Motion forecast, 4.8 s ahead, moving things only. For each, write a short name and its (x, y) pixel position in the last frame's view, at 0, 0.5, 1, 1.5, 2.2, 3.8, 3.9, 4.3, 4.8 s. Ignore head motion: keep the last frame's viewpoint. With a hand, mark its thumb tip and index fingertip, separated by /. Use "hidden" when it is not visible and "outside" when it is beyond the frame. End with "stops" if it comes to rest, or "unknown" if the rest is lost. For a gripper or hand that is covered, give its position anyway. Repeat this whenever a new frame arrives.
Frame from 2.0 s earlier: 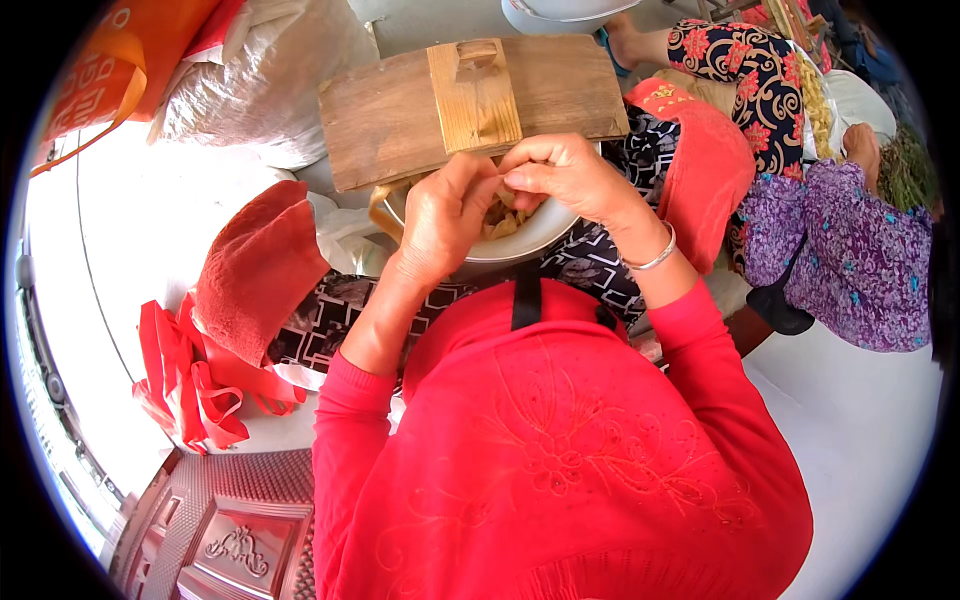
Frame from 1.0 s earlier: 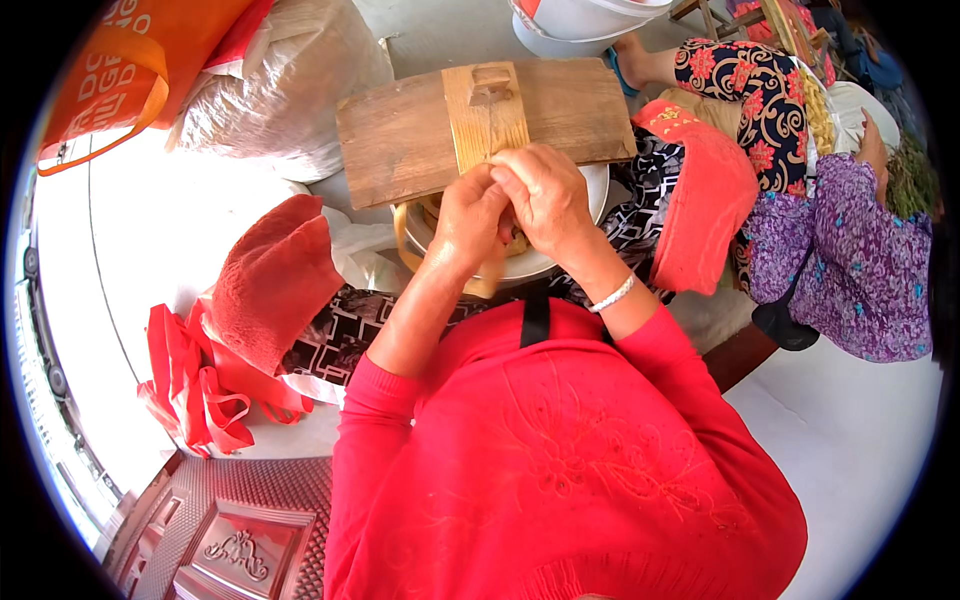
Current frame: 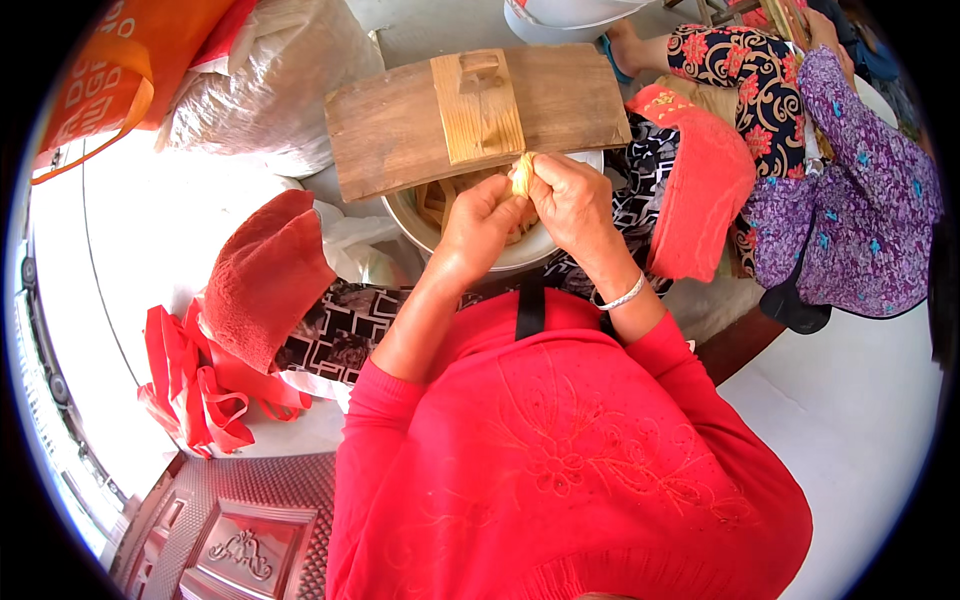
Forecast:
yellow tofu skin strip: (521, 174) (520, 204) (516, 188) (497, 182) (505, 197) (490, 188) (486, 191) (471, 227) (506, 231)
left hand: (525, 197)/(528, 198) (526, 216)/(517, 191) (498, 205)/(502, 208) (491, 191)/(494, 180) (502, 204)/(490, 208) (509, 204)/(502, 196) (505, 208)/(500, 202) (484, 239)/(490, 240) (497, 228)/(495, 238)
right hand: (525, 171)/(527, 170) (519, 198)/(502, 200) (530, 178)/(529, 170) (508, 179)/(499, 171) (516, 192)/(503, 178) (520, 207)/(516, 202) (517, 213)/(517, 210) (501, 224)/(500, 187) (501, 213)/(536, 217)

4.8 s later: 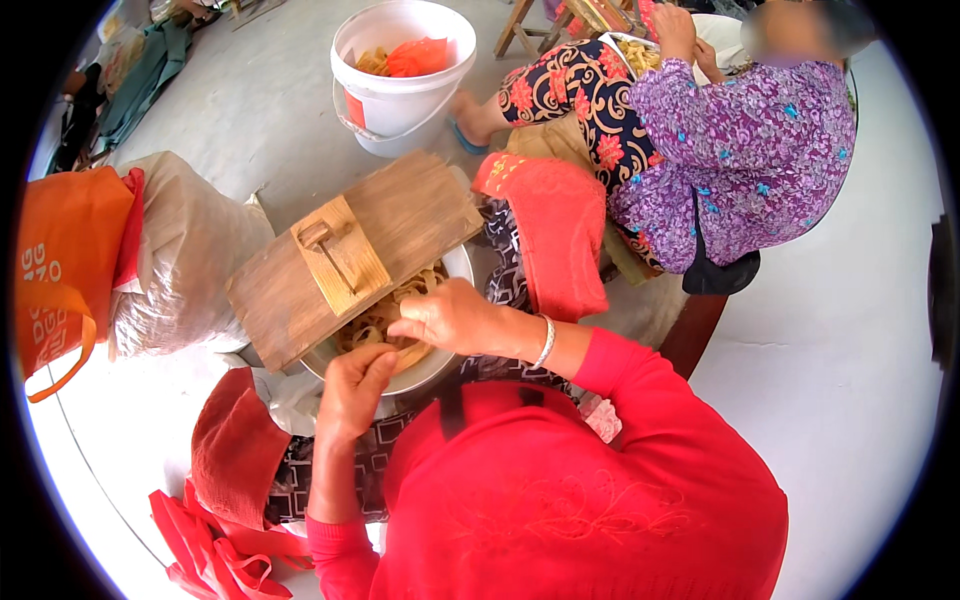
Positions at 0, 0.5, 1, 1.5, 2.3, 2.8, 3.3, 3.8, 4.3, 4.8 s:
yellow tofu skin strip: (405, 354) (376, 297) (409, 318) (390, 302) (366, 291) (351, 277) (382, 318) (375, 302) (384, 308) (399, 340)
left hand: (395, 355)/(400, 362) (398, 325)/(395, 301) (400, 334)/(392, 309) (378, 315)/(383, 310) (347, 307)/(353, 307) (330, 281)/(331, 283) (369, 323)/(380, 323) (383, 340)/(375, 306) (397, 325)/(399, 310) (389, 349)/(387, 323)
right hand: (393, 341)/(424, 331) (380, 306)/(358, 281) (404, 317)/(393, 327) (398, 307)/(393, 299) (377, 271)/(375, 275) (377, 263)/(376, 260) (365, 297)/(383, 293) (370, 301)/(353, 288) (385, 308)/(372, 294) (393, 341)/(396, 356)

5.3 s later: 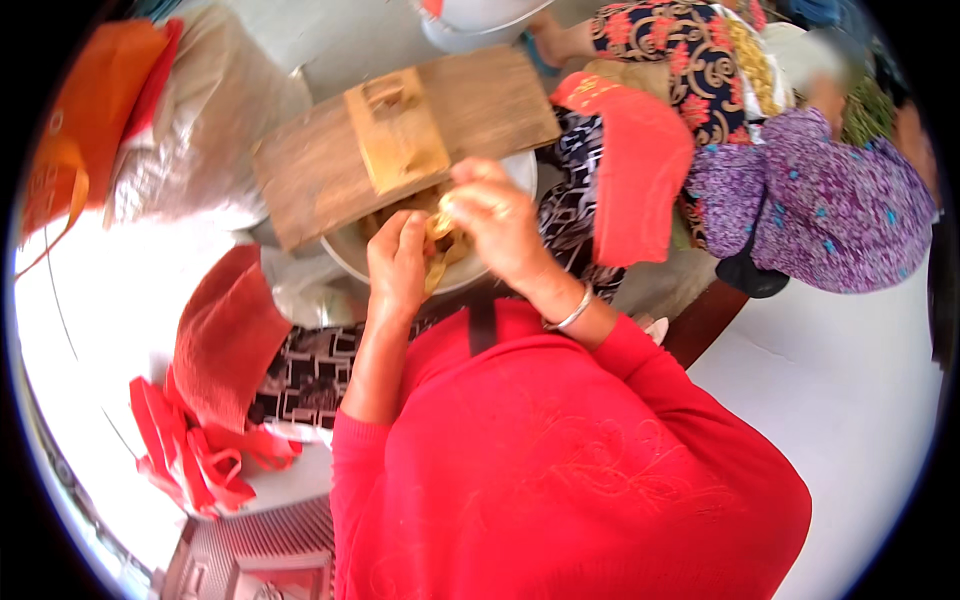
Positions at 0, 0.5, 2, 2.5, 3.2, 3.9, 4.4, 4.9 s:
yellow tofu skin strip: (441, 225) (429, 219) (421, 197) (440, 250) (441, 199) (450, 206) (438, 220) (444, 214)
left hand: (421, 221)/(432, 227) (422, 233)/(415, 226) (405, 199)/(411, 205) (422, 190)/(418, 202) (442, 224)/(440, 218) (442, 221)/(439, 215) (421, 251)/(415, 245) (420, 234)/(416, 225)
right hand: (451, 204)/(451, 202) (437, 218)/(428, 202) (461, 197)/(462, 182) (452, 254)/(453, 267) (445, 199)/(447, 198) (453, 222)/(446, 219) (479, 182)/(465, 168) (461, 212)/(475, 212)

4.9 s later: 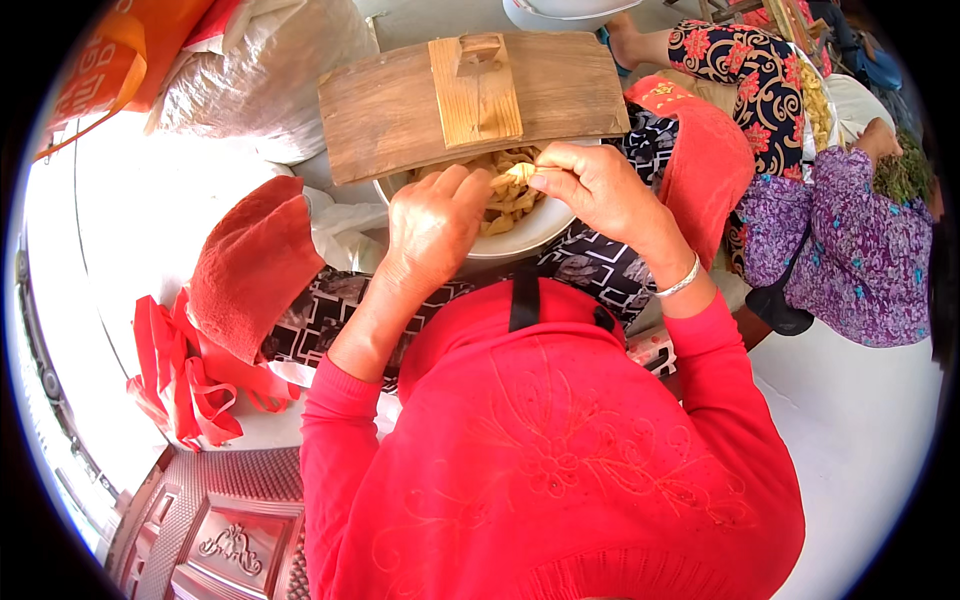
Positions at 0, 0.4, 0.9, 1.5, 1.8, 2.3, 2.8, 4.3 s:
yellow tofu skin strip: (513, 177) (502, 129) (450, 117) (486, 197) (520, 154) (505, 189) (515, 169) (488, 132)
left hand: (483, 192)/(482, 181) (455, 139)/(466, 140) (428, 113)/(423, 118) (474, 180)/(473, 200) (528, 190)/(523, 162) (497, 201)/(495, 192) (507, 180)/(501, 176) (458, 131)/(462, 139)
right hand: (533, 178)/(543, 183) (546, 131)/(553, 150) (529, 131)/(543, 127) (507, 242)/(507, 250) (514, 158)/(497, 129) (502, 191)/(503, 202) (511, 184)/(508, 184) (521, 120)/(516, 129)

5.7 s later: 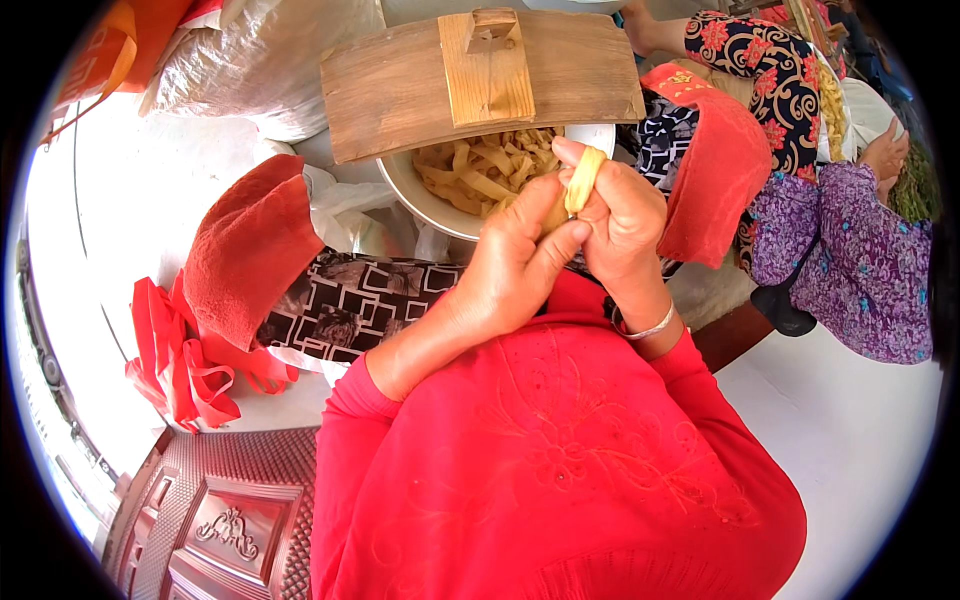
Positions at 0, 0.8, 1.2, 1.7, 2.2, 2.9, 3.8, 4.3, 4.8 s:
yellow tofu skin strip: (582, 180) (530, 166) (518, 161) (516, 167) (504, 112) (486, 124) (517, 136) (520, 163) (519, 191)
left hand: (579, 228)/(580, 192) (511, 165)/(510, 156) (509, 161)/(510, 172) (491, 183)/(486, 171) (467, 119)/(474, 118) (479, 129)/(481, 133) (514, 164)/(519, 155) (522, 177)/(513, 155) (503, 228)/(507, 245)
right hand: (565, 179)/(563, 148) (533, 174)/(525, 172) (526, 168)/(521, 163) (534, 138)/(528, 111) (539, 101)/(529, 102) (497, 127)/(504, 115) (517, 133)/(524, 131) (516, 168)/(507, 165) (622, 82)/(611, 81)

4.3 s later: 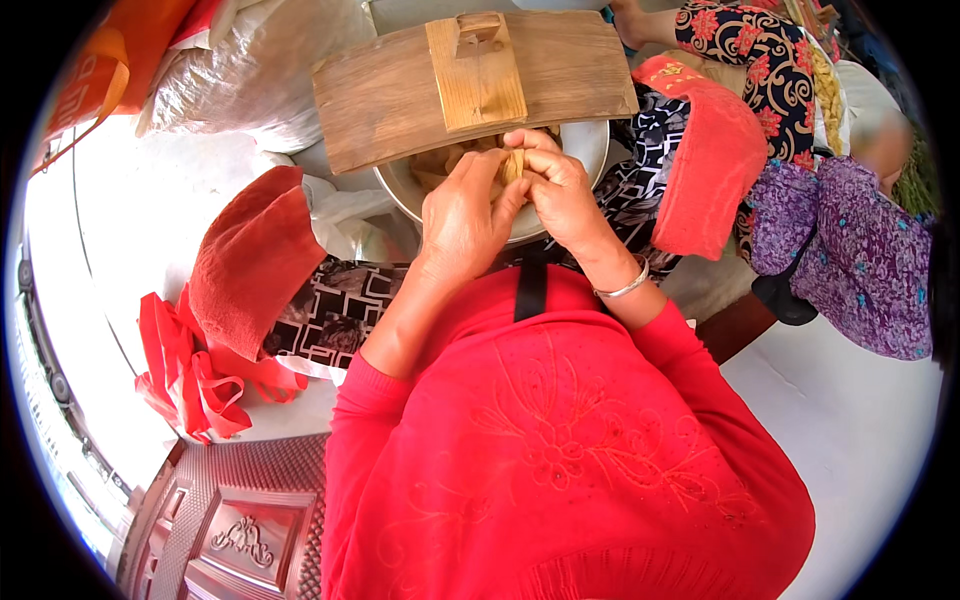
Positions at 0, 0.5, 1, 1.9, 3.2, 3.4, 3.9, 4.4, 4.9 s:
yellow tofu skin strip: (513, 165) (514, 193) (517, 171) (490, 144) (525, 273) (549, 191) (517, 168) (517, 191) (521, 180)
left hand: (515, 180)/(506, 158) (499, 231)/(504, 247) (489, 179)/(487, 193) (484, 138)/(490, 137) (522, 189)/(517, 205) (515, 180)/(537, 183) (513, 190)/(513, 194) (517, 203)/(515, 174) (490, 195)/(490, 200)
right hand: (510, 171)/(501, 168) (610, 79)/(599, 79) (544, 171)/(567, 181) (519, 169)/(529, 175) (516, 267)/(503, 271) (527, 185)/(505, 172) (522, 167)/(523, 161) (515, 185)/(498, 183) (536, 165)/(529, 153)

